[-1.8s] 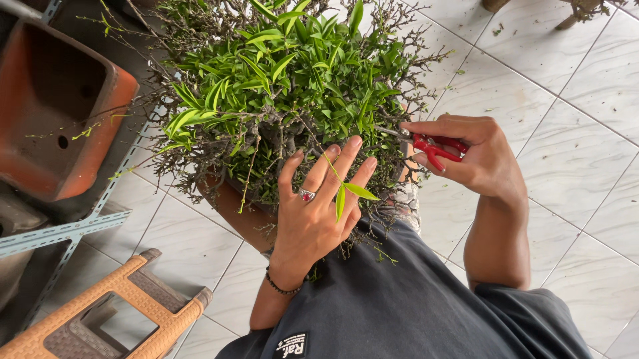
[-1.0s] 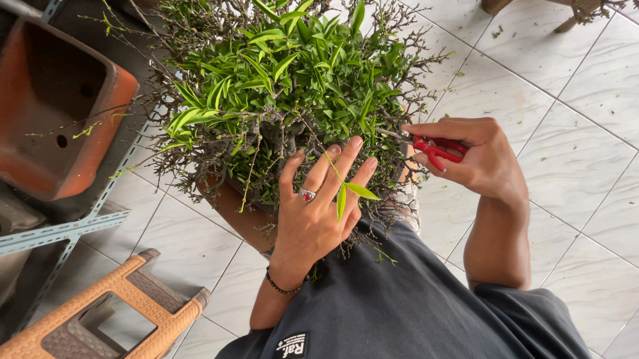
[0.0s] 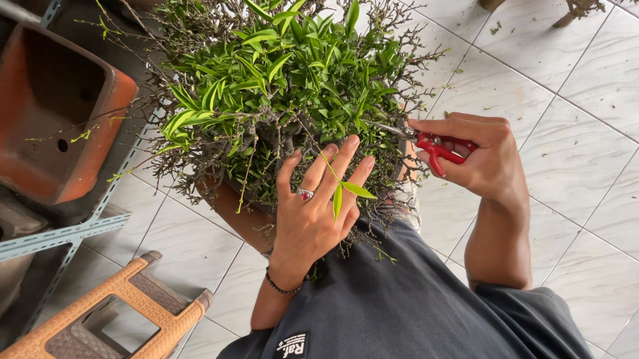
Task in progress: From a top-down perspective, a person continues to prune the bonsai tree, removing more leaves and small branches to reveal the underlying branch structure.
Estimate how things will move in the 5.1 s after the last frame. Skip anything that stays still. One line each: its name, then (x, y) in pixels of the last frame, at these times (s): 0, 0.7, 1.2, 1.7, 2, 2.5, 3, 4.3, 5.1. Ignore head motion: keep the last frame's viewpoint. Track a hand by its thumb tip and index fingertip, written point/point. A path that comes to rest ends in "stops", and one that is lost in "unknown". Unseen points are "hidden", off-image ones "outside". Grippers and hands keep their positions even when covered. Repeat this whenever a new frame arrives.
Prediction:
red-handled pruning shears: (422, 141) (412, 134) (418, 135) (415, 134) (414, 136) (423, 127) (415, 125) (527, 173) (579, 178)
left hand: (347, 191)/(372, 162) (348, 191)/(373, 162) (349, 189)/(372, 160) (349, 190)/(373, 162) (349, 192)/(374, 162) (345, 192)/(375, 163) (345, 192)/(375, 163) (334, 141)/(349, 111) (346, 121)/(343, 122)
right hand: (420, 156)/(414, 130) (420, 147)/(408, 120) (431, 150)/(419, 118) (436, 152)/(414, 117) (437, 154)/(412, 121) (442, 152)/(419, 115) (432, 146)/(412, 113) (516, 211)/(499, 157) (558, 190)/(549, 161)

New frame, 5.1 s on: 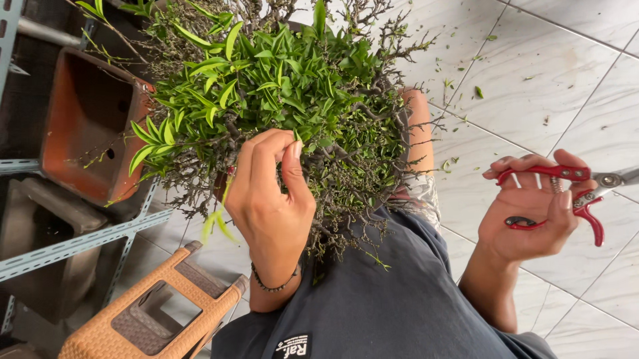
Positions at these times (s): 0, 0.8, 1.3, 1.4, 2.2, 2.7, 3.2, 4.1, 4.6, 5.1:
red-handled pruning shears: (594, 183) (573, 212) (354, 198) (355, 198) (349, 197) (349, 195) (349, 195) (363, 190) (369, 174) (366, 177)
left hand: (291, 148)/(293, 147) (411, 222)/(418, 209) (325, 208)/(335, 184) (322, 211)/(331, 185) (328, 206)/(332, 184) (321, 206)/(334, 180) (320, 204)/(333, 179) (323, 204)/(345, 176) (328, 201)/(341, 172) (323, 206)/(339, 170)
right hand: (565, 199)/(560, 162) (586, 232)/(538, 190) (367, 201)/(372, 254) (367, 199)/(374, 261) (373, 201)/(351, 232) (375, 209)/(349, 237) (369, 204)/(363, 257) (377, 210)/(343, 208) (387, 199)/(373, 154) (375, 206)/(374, 156)

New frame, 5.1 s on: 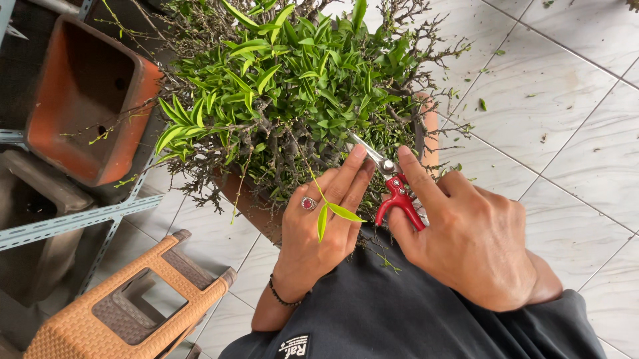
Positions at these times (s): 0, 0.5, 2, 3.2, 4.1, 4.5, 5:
red-handled pruning shears: (393, 177) (392, 171) (393, 159) (386, 161) (378, 163) (370, 159) (356, 167)
left hand: (350, 202)/(370, 166) (344, 202)/(370, 170) (353, 208)/(370, 175) (354, 205)/(375, 173) (344, 206)/(371, 173) (341, 202)/(363, 176) (334, 206)/(356, 179)
right hand: (400, 207)/(405, 156) (402, 200)/(402, 156) (414, 172)/(391, 138) (411, 179)/(385, 145) (403, 174)/(379, 147) (375, 166)/(369, 138) (350, 188)/(360, 142)

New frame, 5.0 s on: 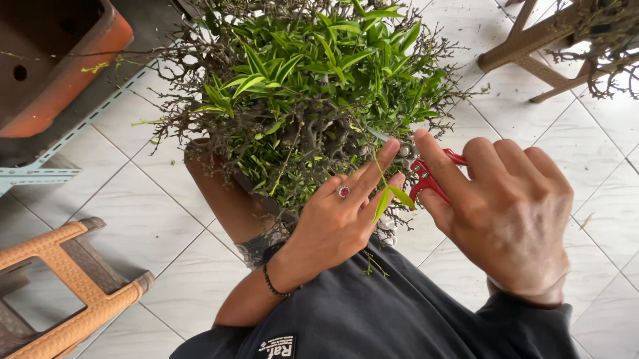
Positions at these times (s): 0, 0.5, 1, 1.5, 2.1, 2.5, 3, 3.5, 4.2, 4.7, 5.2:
red-handled pruning shears: (417, 162) (400, 208) (378, 196) (377, 194) (378, 198) (378, 197) (369, 203) (369, 203) (365, 202) (365, 201) (405, 212)
left hand: (375, 197)/(400, 176) (371, 226)/(385, 210) (360, 220)/(360, 217) (359, 216)/(357, 215) (358, 222)/(355, 221) (357, 221)/(356, 217) (354, 224)/(359, 209) (350, 221)/(352, 215) (345, 221)/(351, 210) (346, 220)/(351, 211) (367, 224)/(368, 217)
right hand: (409, 179)/(424, 141) (407, 231)/(403, 254) (385, 214)/(372, 271) (383, 213)/(371, 263) (395, 206)/(384, 217) (394, 207)/(380, 213) (370, 221)/(365, 210) (366, 222)/(361, 209) (363, 221)/(360, 207) (361, 220)/(359, 208) (414, 235)/(396, 227)

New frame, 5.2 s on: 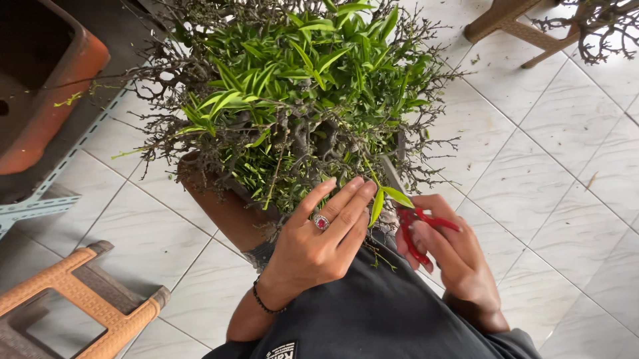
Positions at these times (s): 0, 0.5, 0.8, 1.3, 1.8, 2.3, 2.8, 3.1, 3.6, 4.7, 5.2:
red-handled pruning shears: (405, 207) (494, 208) (478, 199) (458, 200) (481, 186) (510, 180) (511, 182) (507, 182) (483, 177) (446, 145) (448, 143)
right hand: (417, 230)/(398, 223) (485, 239)/(470, 196) (472, 226)/(459, 183) (452, 220)/(441, 180) (476, 209)/(462, 172) (502, 198)/(496, 167) (503, 196)/(503, 167) (497, 195)/(500, 166) (472, 188)/(484, 162) (459, 171)/(458, 132) (462, 169)/(458, 130)

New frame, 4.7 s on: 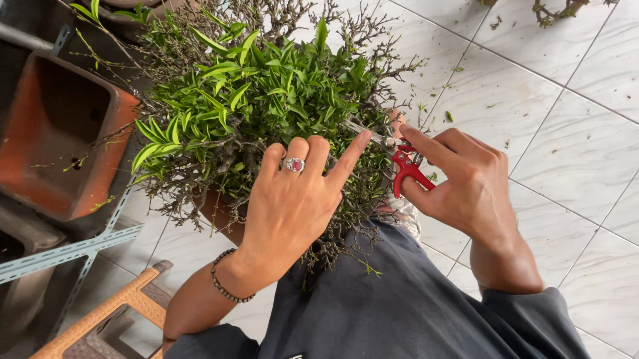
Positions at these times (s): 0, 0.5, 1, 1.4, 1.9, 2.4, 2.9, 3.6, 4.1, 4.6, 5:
red-handled pruning shears: (397, 152) (397, 149) (404, 149) (398, 146) (404, 150) (404, 146) (402, 144) (413, 143) (408, 138) (405, 142) (403, 141)
left hand: (325, 171)/(369, 136) (321, 170)/(368, 137) (326, 166)/(375, 135) (322, 164)/(372, 133) (322, 167)/(375, 137) (329, 161)/(378, 129) (325, 160)/(375, 128) (346, 151)/(361, 126) (334, 109)/(344, 113) (341, 111)/(333, 114) (341, 111)/(336, 117)
right hand: (418, 175)/(404, 137) (419, 173)/(402, 135) (426, 173)/(411, 135) (419, 170)/(403, 129) (426, 174)/(409, 137) (424, 171)/(407, 131) (420, 170)/(406, 126) (415, 162)/(406, 145) (411, 153)/(425, 178) (408, 151)/(418, 183) (407, 151)/(419, 179)

